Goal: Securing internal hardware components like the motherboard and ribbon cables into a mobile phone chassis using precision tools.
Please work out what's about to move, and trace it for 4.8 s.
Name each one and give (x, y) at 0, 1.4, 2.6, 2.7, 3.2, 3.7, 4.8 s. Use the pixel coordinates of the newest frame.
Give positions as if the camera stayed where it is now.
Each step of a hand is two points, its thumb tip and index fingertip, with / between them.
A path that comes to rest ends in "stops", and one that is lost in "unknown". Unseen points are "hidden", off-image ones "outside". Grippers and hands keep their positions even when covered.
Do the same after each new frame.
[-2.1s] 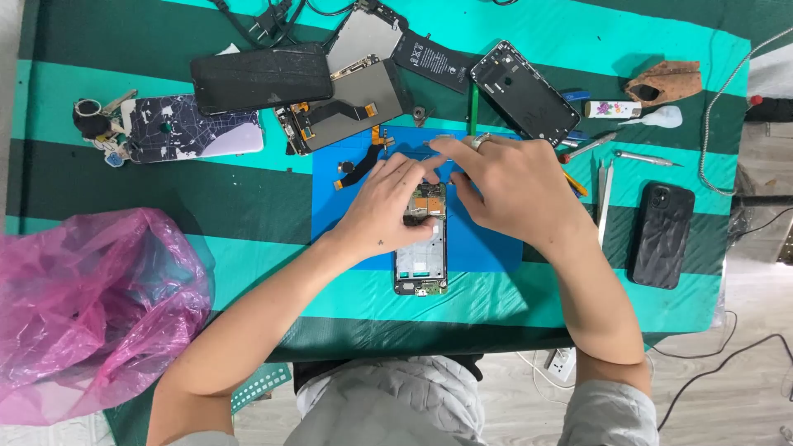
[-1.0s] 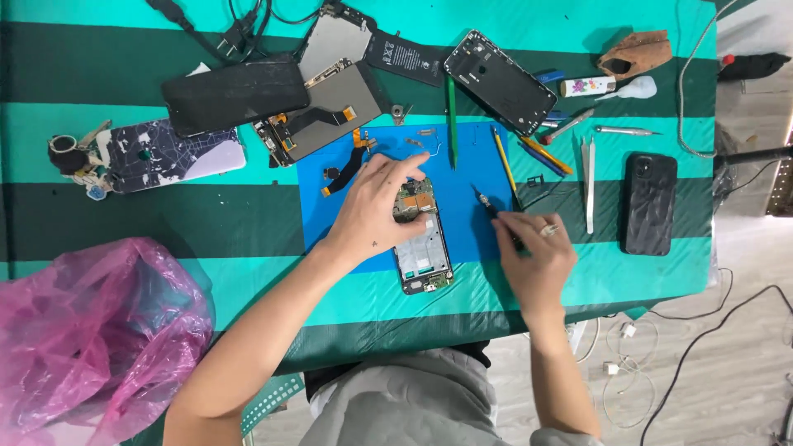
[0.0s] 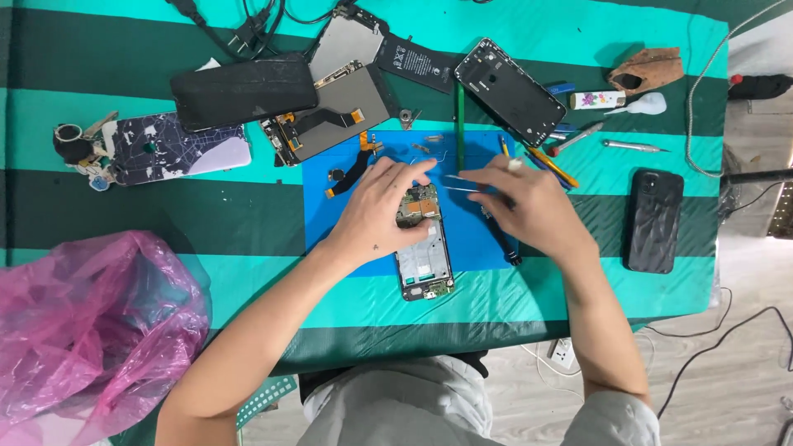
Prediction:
silver tweezers: (481, 186) (457, 184) (459, 184) (459, 186) stops
right hand: (474, 190)/(462, 172) (455, 183)/(452, 184) stops

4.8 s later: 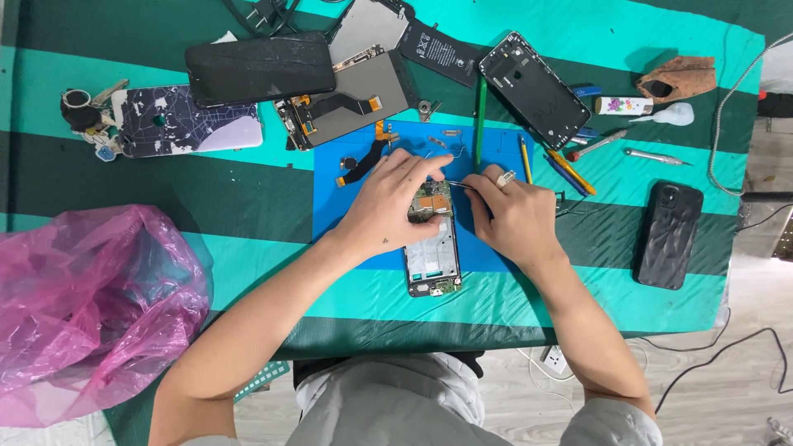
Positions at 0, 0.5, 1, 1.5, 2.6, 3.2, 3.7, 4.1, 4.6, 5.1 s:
open phone chassis with motherboard: (430, 238) (421, 239) (418, 241) (417, 241) (418, 240) (416, 245) (412, 247) stops
silver tweezers: (472, 187) (476, 188) (480, 195) (479, 194) (467, 186) (472, 192) (476, 197) (480, 199) (486, 202) (487, 202)
left hand: (434, 216)/(451, 160) (429, 222)/(453, 161) (433, 225)/(457, 156) (433, 224)/(457, 154) (434, 224)/(446, 144) (436, 229)/(462, 160) (434, 235)/(468, 173) (436, 242)/(469, 184) (439, 246)/(468, 194) (441, 247)/(472, 195)
right hand: (474, 183)/(468, 184) (472, 186)/(471, 186) (465, 193)/(466, 192) (469, 190)/(467, 191) (471, 178)/(460, 177) (459, 197)/(468, 190) (455, 211)/(474, 197) (457, 215)/(475, 200) stops

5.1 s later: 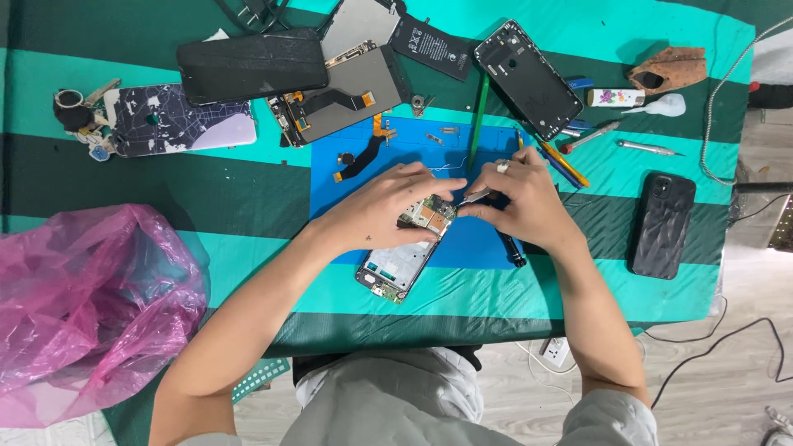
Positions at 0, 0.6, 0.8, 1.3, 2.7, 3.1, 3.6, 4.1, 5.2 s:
open phone chassis with motherboard: (406, 247) (410, 239) (411, 232) (409, 226) (393, 203) stops
black precision screwdriver: (504, 235) (504, 235) (504, 235) (516, 225) (500, 207) (499, 208) (498, 207) (499, 214) (494, 214)
silver tweezers: (480, 195) (517, 163) (518, 157) (510, 161) stops
left hand: (436, 241)/(466, 188) (437, 230)/(461, 170) (439, 221)/(454, 162) (430, 203)/(451, 158) (435, 219)/(447, 203) (435, 218)/(449, 207) (435, 218)/(448, 208) (434, 218)/(449, 209) (435, 216)/(442, 210)
right hand: (454, 214)/(471, 199) (517, 173)/(510, 155) (516, 169)/(520, 164) (502, 224)/(505, 222) (471, 204)/(486, 188) (471, 204)/(484, 189) (473, 203)/(485, 191) (464, 218)/(472, 212) (453, 220)/(452, 218)

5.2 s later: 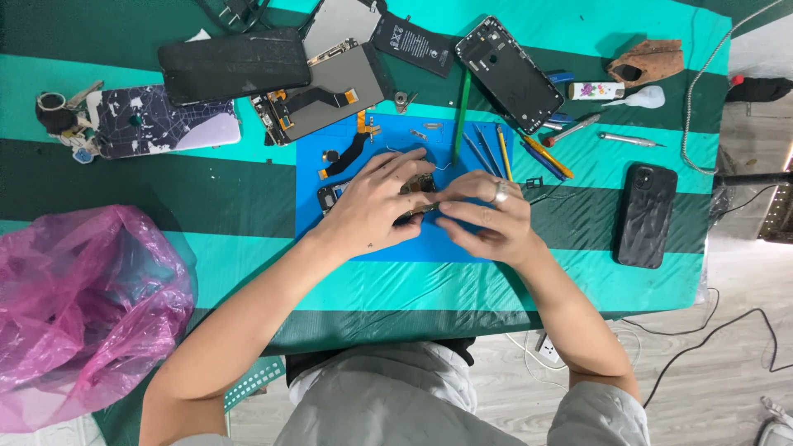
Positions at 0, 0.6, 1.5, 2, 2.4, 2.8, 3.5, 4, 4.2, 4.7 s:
right hand: (436, 213)/(434, 210) (453, 206)/(450, 195) (447, 219)/(448, 210) (450, 209)/(444, 203) (456, 203)/(446, 191) (454, 205)/(456, 208) (445, 200)/(434, 182) (442, 202)/(425, 191) (443, 212)/(409, 199) (425, 207)/(413, 177)

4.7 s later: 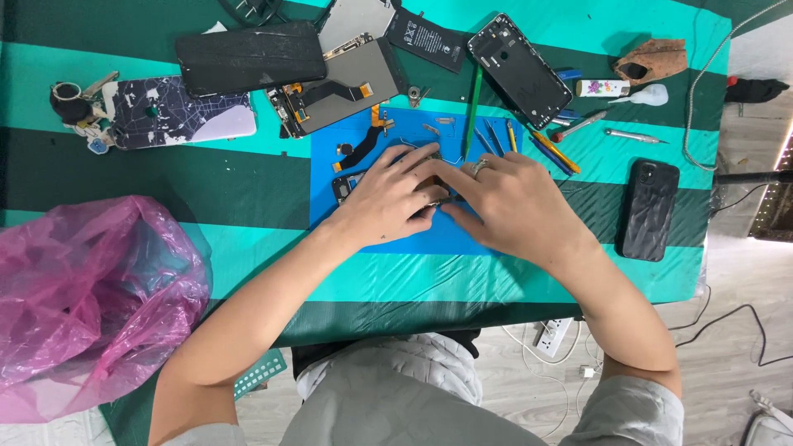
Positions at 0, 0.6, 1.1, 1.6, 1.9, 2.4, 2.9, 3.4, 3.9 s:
black precision screwdriver: hidden (512, 170) (497, 177) (496, 207) (506, 184) (470, 174) (482, 155) (488, 157) (484, 163)
left hand: (434, 205)/(438, 198) (442, 197)/(449, 188) (444, 198)/(448, 195) (439, 198)/(445, 197) (436, 205)/(436, 151) (443, 227)/(450, 167) (441, 224)/(444, 186) (444, 229)/(446, 145) (446, 229)/(434, 123)
right hand: (441, 200)/(430, 170) (507, 168)/(485, 135) (498, 175)/(488, 159) (489, 206)/(479, 179) (501, 192)/(487, 175) (497, 155)/(513, 131) (470, 170)/(483, 155) (472, 171)/(500, 131) (460, 172)/(485, 143)

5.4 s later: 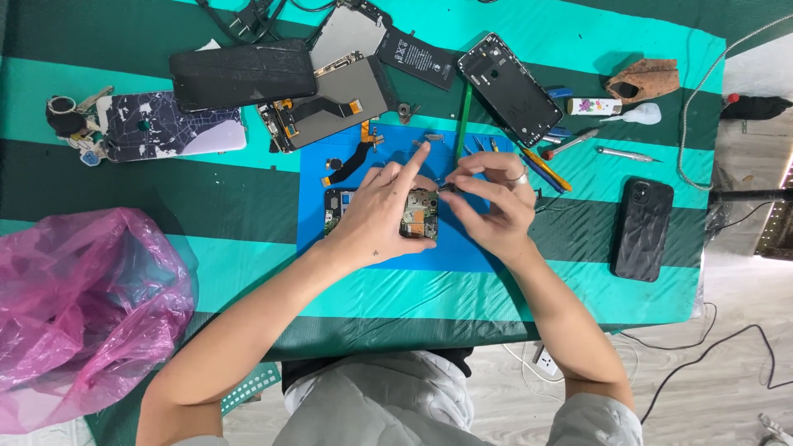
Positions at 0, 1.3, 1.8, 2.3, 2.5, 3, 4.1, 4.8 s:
black precision screwdriver: (468, 181) (462, 179) (468, 188) (459, 186) (455, 185) (446, 183) (443, 175) (445, 173)
left hand: (432, 248)/(423, 146) (432, 246)/(425, 145) (430, 246)/(425, 146) (416, 247)/(426, 151) (423, 243)/(420, 141) (426, 237)/(421, 134) stops
right hand: (446, 190)/(455, 178) (453, 183)/(467, 165) (446, 190)/(457, 166) (432, 166)/(447, 182) (452, 180)/(429, 137) (430, 175)/(418, 134) (433, 163)/(424, 135) (442, 162)/(422, 130)

